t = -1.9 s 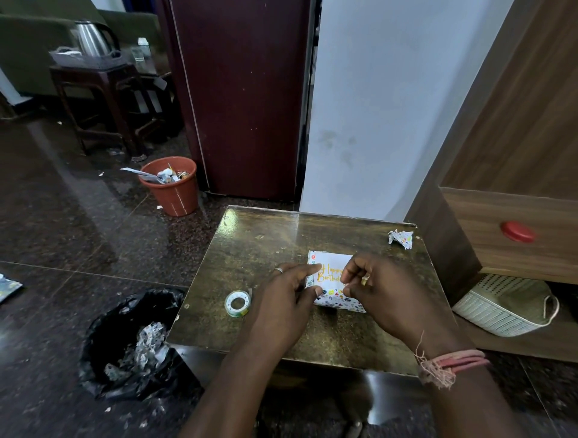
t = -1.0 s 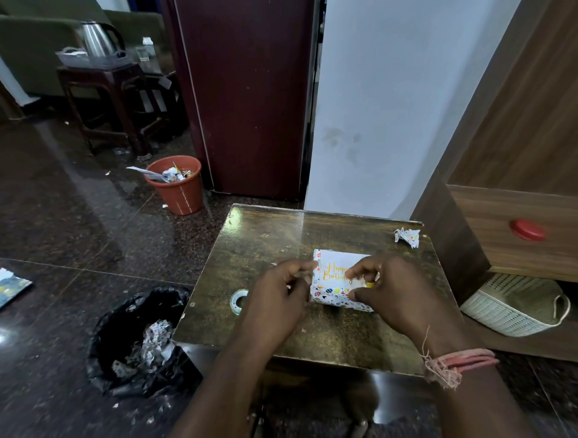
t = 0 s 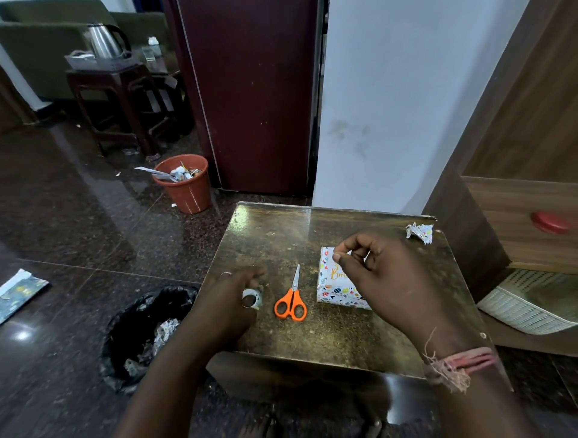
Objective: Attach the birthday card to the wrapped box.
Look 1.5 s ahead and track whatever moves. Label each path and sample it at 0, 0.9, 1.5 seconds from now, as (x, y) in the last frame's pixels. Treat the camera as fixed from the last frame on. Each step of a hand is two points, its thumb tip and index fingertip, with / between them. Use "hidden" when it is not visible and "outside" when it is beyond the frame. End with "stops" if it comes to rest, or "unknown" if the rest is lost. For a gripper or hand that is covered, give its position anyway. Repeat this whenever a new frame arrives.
small roll of clear tape: (251, 299) (275, 305) hidden
left hand: (255, 315)/(267, 270) (280, 287)/(289, 248) (284, 290)/(286, 269)
right hand: (337, 256)/(338, 262) (306, 267)/(302, 268) (294, 287)/(295, 292)

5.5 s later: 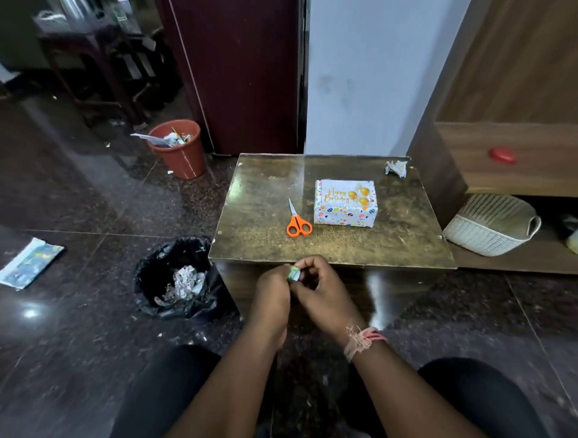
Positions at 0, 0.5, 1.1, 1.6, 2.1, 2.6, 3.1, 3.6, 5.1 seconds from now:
small roll of clear tape: (294, 274) (291, 204) (293, 195) (297, 194) (293, 203) (288, 213) (276, 216) (263, 215) (254, 209)
orange-handled scissors: (296, 221) (296, 221) (296, 221) (296, 221) (296, 221) (296, 221) (296, 221) (293, 214) (276, 213)
right hand: (289, 287)/(294, 273) (299, 206)/(296, 199) (311, 188)/(309, 189) (306, 190)/(305, 193) (307, 189)/(305, 194) (309, 188)/(308, 195) (305, 188)/(304, 191) (294, 219)/(295, 220) (268, 228)/(278, 235)

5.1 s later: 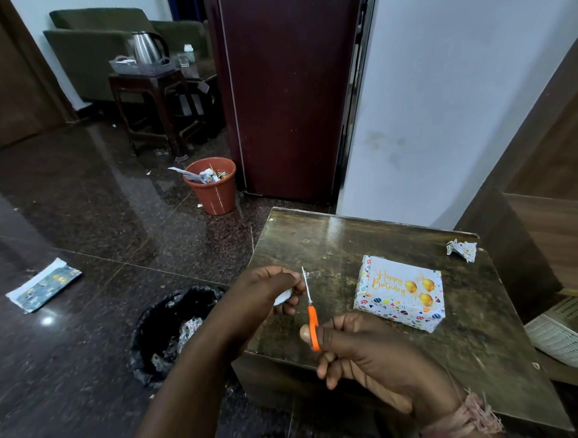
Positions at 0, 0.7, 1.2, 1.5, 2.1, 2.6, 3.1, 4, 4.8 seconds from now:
small roll of clear tape: (283, 296) (278, 296) (274, 296) hidden hidden hidden (291, 315) (303, 302) (300, 300)
orange-handled scissors: (312, 312) (320, 314) (314, 307) (312, 312) (315, 324) stops
piece of clear tape: hidden (312, 282) (307, 285) (304, 286) (299, 289) (301, 289) (317, 270) (463, 308) hidden
left hand: (300, 275)/(305, 291) (308, 281)/(316, 293) (283, 276)/(295, 283) (295, 282)/(298, 289) (300, 297)/(299, 304) (297, 295)/(299, 299) (299, 295)/(303, 299) (312, 281)/(318, 286) (308, 279)/(313, 284)
right hand: (299, 339)/(311, 345) (309, 337)/(326, 348) (318, 314)/(324, 334) (326, 310)/(323, 319) (307, 304)/(301, 297) (303, 296)/(306, 287) (320, 271)/(312, 274) (469, 313)/(465, 317) (463, 296)/(469, 314)

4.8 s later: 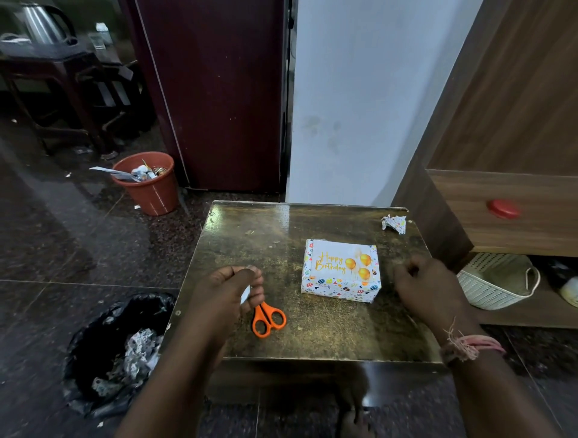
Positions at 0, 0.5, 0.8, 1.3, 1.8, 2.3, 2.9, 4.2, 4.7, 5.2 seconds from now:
small roll of clear tape: (246, 294) (246, 294) (244, 294) (245, 294) (245, 294) (246, 296) (246, 296) (248, 296) (249, 296) (259, 299)
left hand: (252, 271)/(259, 275) (254, 272)/(259, 277) (252, 271)/(258, 275) (253, 270)/(259, 275) (254, 272)/(259, 276) (255, 272)/(259, 276) (255, 274)/(262, 278) (256, 272)/(262, 279) (258, 271)/(265, 278) (278, 278)/(280, 277)
right hand: (396, 265)/(402, 281) (408, 276)/(410, 284) (404, 277)/(407, 285) (401, 279)/(406, 277) (409, 283)/(400, 287) (401, 276)/(404, 285) (402, 257)/(402, 274) (403, 282)/(402, 286) (407, 276)/(410, 282) (352, 236)/(346, 234)

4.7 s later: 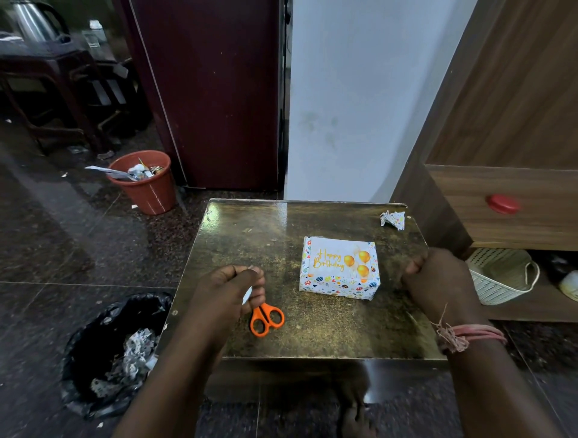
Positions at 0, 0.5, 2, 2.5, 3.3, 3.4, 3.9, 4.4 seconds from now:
small roll of clear tape: (247, 294) (256, 298) (266, 282) (257, 304) (226, 286) (225, 286) (212, 277) (211, 276)
orange-handled scissors: (265, 314) (265, 314) (265, 314) (265, 314) (256, 311) (262, 304) (254, 276) (248, 297)
left hand: (256, 270)/(262, 276) (275, 276)/(278, 275) (289, 282)/(287, 282) (282, 290)/(297, 268) (245, 267)/(262, 250) (243, 266)/(260, 249) (227, 259)/(247, 243) (225, 257)/(250, 247)
right hand: (407, 272)/(409, 278) (350, 233)/(344, 231) (309, 254)/(306, 256) (300, 252)/(299, 255) (269, 316)/(271, 318) (266, 312)/(276, 318) (252, 296)/(247, 308) (238, 316)/(238, 340)

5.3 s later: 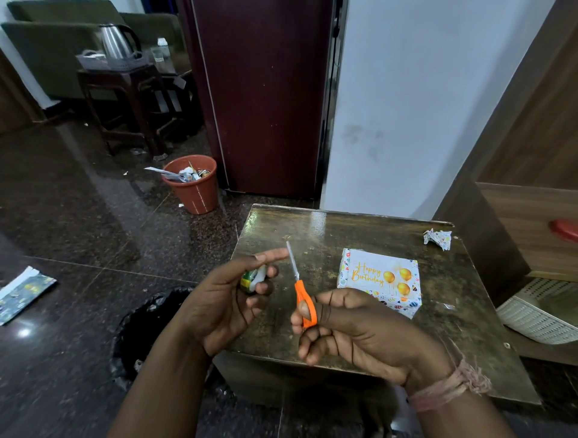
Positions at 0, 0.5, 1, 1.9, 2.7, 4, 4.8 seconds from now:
small roll of clear tape: (253, 278) (261, 271) (274, 275) (283, 288) (273, 271) hidden (271, 299)
orange-handled scissors: (300, 287) (297, 303) (309, 305) stops
piece of clear tape: (284, 250) (282, 235) (293, 232) (308, 253) (288, 238) (330, 266) hidden
left hand: (266, 260)/(291, 255) (271, 248)/(287, 239) (287, 265)/(300, 238) (300, 301)/(313, 258) (291, 279)/(293, 245) (314, 284)/(326, 267) (357, 289)/(354, 261)
right hand: (295, 310)/(290, 322) (302, 312)/(299, 318) (293, 270)/(289, 261) (299, 281)/(295, 285) (303, 275)/(312, 254) (338, 260)/(334, 264) (427, 271)/(421, 279)

